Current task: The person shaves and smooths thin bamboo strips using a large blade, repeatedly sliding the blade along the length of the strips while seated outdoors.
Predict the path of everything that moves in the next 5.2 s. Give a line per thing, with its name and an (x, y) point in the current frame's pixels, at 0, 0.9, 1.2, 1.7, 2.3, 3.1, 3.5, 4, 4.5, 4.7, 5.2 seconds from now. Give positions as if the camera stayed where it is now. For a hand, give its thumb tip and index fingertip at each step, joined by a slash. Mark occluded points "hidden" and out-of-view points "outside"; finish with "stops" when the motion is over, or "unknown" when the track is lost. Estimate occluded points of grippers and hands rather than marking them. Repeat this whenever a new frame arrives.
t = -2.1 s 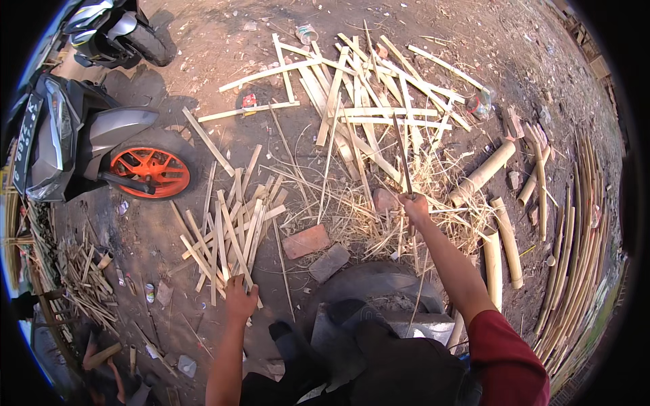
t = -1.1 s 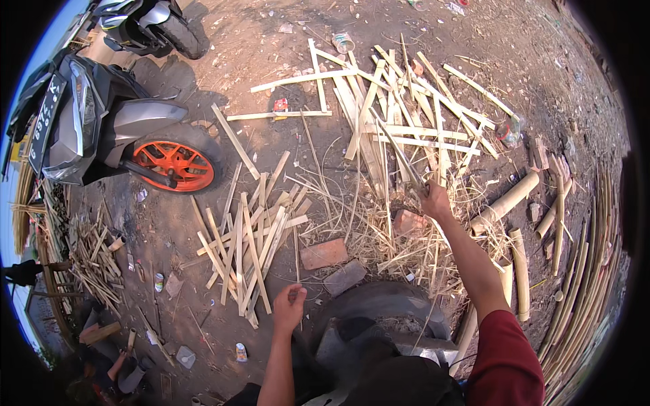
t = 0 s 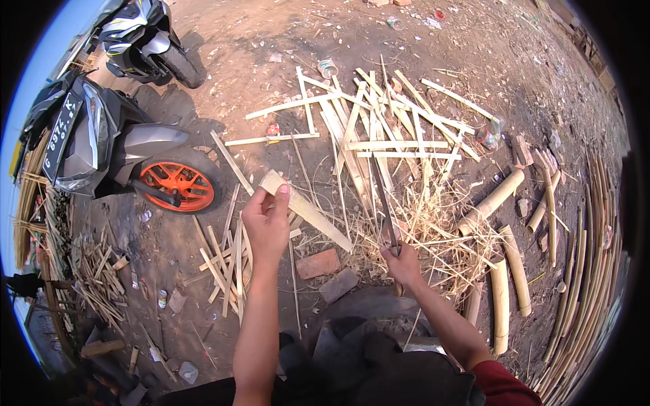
large machete blade: (386, 208) (280, 223) (264, 246) (264, 240) (288, 256) (286, 230) (286, 249) (293, 234) (285, 223) (278, 221) (291, 203)
flat bamboo strip: (308, 211) (302, 262) (297, 273) (297, 269) (299, 257) (299, 242) (288, 254) (307, 243) (305, 241) (304, 244) (307, 233)
left hand: (284, 187)/(284, 182) (287, 259)/(278, 252) (293, 268)/(284, 263) (295, 267)/(284, 260) (277, 198)/(281, 146) (277, 187)/(289, 158) (265, 178)/(282, 145) (246, 145)/(267, 74) (291, 227)/(273, 216) (286, 228)/(278, 226) (281, 211)/(275, 208)
right hand: (382, 248)/(389, 254) (346, 280)/(345, 292) (330, 291)/(333, 293) (328, 291)/(336, 296) (321, 275)/(341, 290) (316, 261)/(331, 272) (315, 294)/(335, 290) (327, 279)/(350, 279) (329, 270)/(348, 272) (329, 267)/(347, 271) (341, 236)/(348, 233)

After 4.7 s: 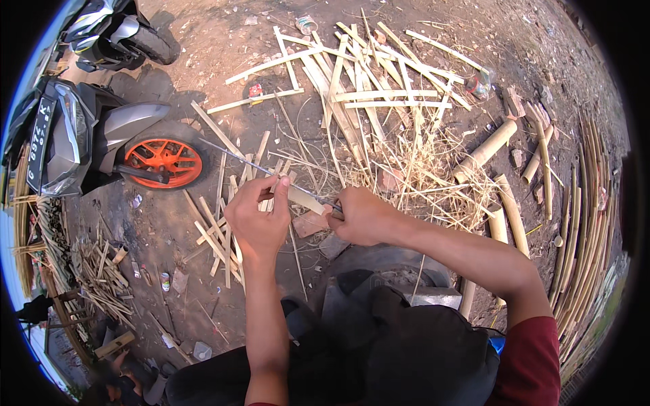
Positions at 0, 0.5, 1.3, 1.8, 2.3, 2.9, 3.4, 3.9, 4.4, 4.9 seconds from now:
large machete blade: (274, 175) (286, 156) (294, 189) (282, 181) (300, 178) (297, 171) (309, 188) (317, 198) (314, 187) (309, 190)
flat bamboo strip: (303, 199) (306, 189) (305, 196) (303, 192) (310, 193) (306, 196) (308, 195) (310, 207) (301, 181) (327, 184)
left hand: (284, 180)/(275, 179) (277, 163)/(271, 161) (274, 191)/(266, 186) (270, 185)/(263, 184) (300, 184)/(293, 182) (309, 178)/(301, 174) (296, 139)/(303, 111) (303, 151)/(297, 111) (283, 114)/(290, 90) (300, 160)/(291, 186)
right hand: (332, 218)/(351, 221) (342, 184)/(349, 181) (322, 243)/(326, 237) (322, 229)/(332, 229) (335, 229)/(342, 231) (335, 219)/(345, 220) (351, 232)/(361, 231) (355, 237)/(362, 233) (350, 217)/(354, 215) (331, 234)/(338, 239)

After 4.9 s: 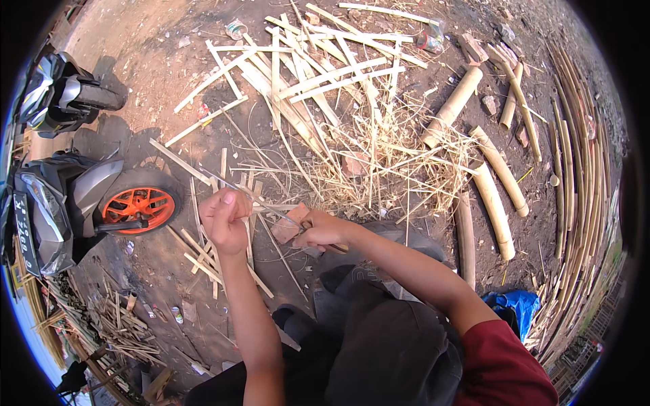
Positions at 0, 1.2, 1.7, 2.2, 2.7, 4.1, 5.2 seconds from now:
large machete blade: (264, 205) (281, 197) (272, 193) (268, 196) (267, 199) (287, 211) (312, 213)
flat bamboo strip: (262, 208) (272, 200) (265, 199) (255, 208) (252, 213) (254, 232) (253, 203)
left hand: (225, 195)/(229, 220) (230, 156)/(245, 188) (220, 160)/(233, 192) (210, 182)/(226, 212) (201, 196)/(216, 224) (196, 220)/(218, 241) (196, 184)/(210, 208)
right hand: (296, 243)/(306, 245) (303, 226)/(310, 226) (301, 226)/(310, 226) (311, 228)/(320, 223) (310, 226)/(316, 224) (316, 225)/(322, 220) (326, 219)/(342, 239)

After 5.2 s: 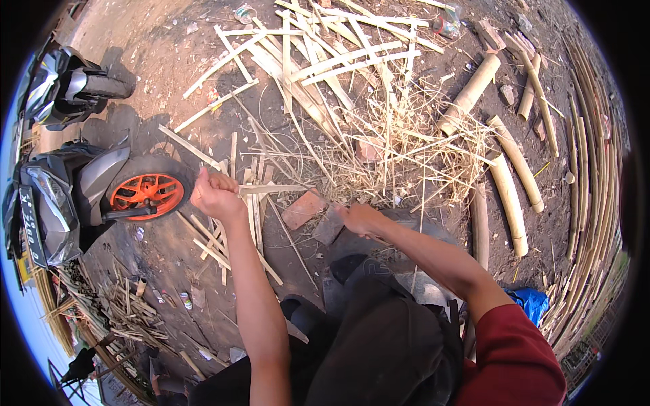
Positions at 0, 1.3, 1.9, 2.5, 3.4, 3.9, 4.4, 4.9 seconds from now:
large machete blade: (323, 200) (343, 185) (208, 238) (215, 213) (209, 233) (217, 226) (214, 192) (214, 219)
flat bamboo strip: (260, 189) (265, 234) (268, 235) (273, 224) (272, 224) (264, 230) (258, 226) (256, 229)
left hand: (200, 170)/(215, 194) (238, 270)/(239, 259) (257, 257)/(250, 252) (261, 249)/(258, 246) (255, 251)/(248, 247) (243, 250)/(237, 245) (236, 247)/(231, 243) (237, 255)/(232, 252)
right hand: (337, 207)/(354, 228) (360, 206)/(372, 228) (291, 269)/(306, 270) (296, 257)/(311, 267) (287, 263)/(308, 269) (277, 250)/(299, 255) (279, 239)/(298, 258) (276, 249)/(295, 262)

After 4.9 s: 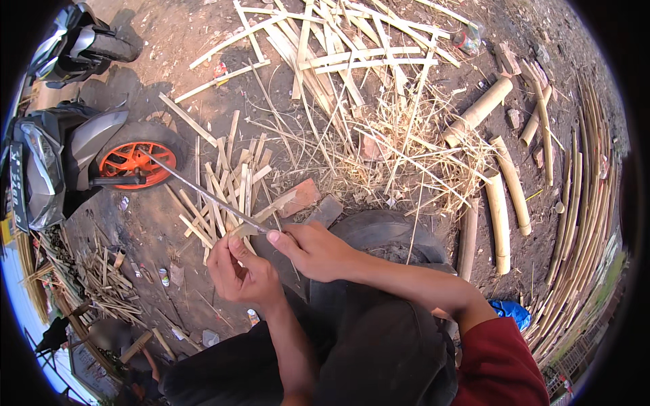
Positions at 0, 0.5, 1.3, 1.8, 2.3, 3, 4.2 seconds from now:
large machete blade: (215, 200) (251, 216) (266, 214) (267, 213) (324, 204) (314, 211) (210, 256)
flat bamboo strip: (260, 216) (259, 234) (236, 233) (232, 229) (236, 220) (238, 232) (239, 244)
left hand: (237, 241)/(232, 237) (228, 250)/(226, 246) (208, 264)/(210, 262) (194, 251)/(192, 250) (189, 246)/(187, 248) (192, 256)/(191, 255) (206, 285)/(206, 282)
right hand: (277, 240)/(293, 255) (289, 240)/(304, 253) (295, 236)/(312, 244) (309, 216)/(329, 228) (338, 222)/(356, 237) (327, 224)/(343, 242) (271, 260)/(291, 260)

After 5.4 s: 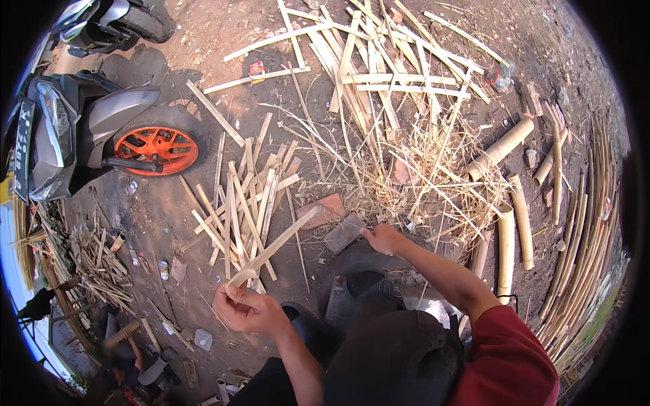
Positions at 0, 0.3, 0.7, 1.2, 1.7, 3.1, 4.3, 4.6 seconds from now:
large machete blade: (343, 217) (302, 227) (334, 220) (345, 211) (399, 116) (309, 191) (280, 243) (385, 233)
flat bamboo strip: (272, 248) (269, 240) (273, 244) (263, 241) (312, 199) (314, 243) (308, 249) (306, 248)
left hand: (227, 285)/(223, 282) (220, 273)/(216, 272) (225, 268)/(220, 266) (197, 282)/(197, 278) (234, 276)/(238, 269) (295, 258)/(282, 251) (287, 274)/(277, 270) (287, 275)/(276, 271)
right hand: (358, 232)/(372, 246) (333, 240)/(350, 256) (342, 232)/(356, 243) (355, 219)/(369, 232) (365, 156)/(369, 159) (350, 252)/(350, 249) (343, 267)/(356, 274) (398, 243)/(411, 252)

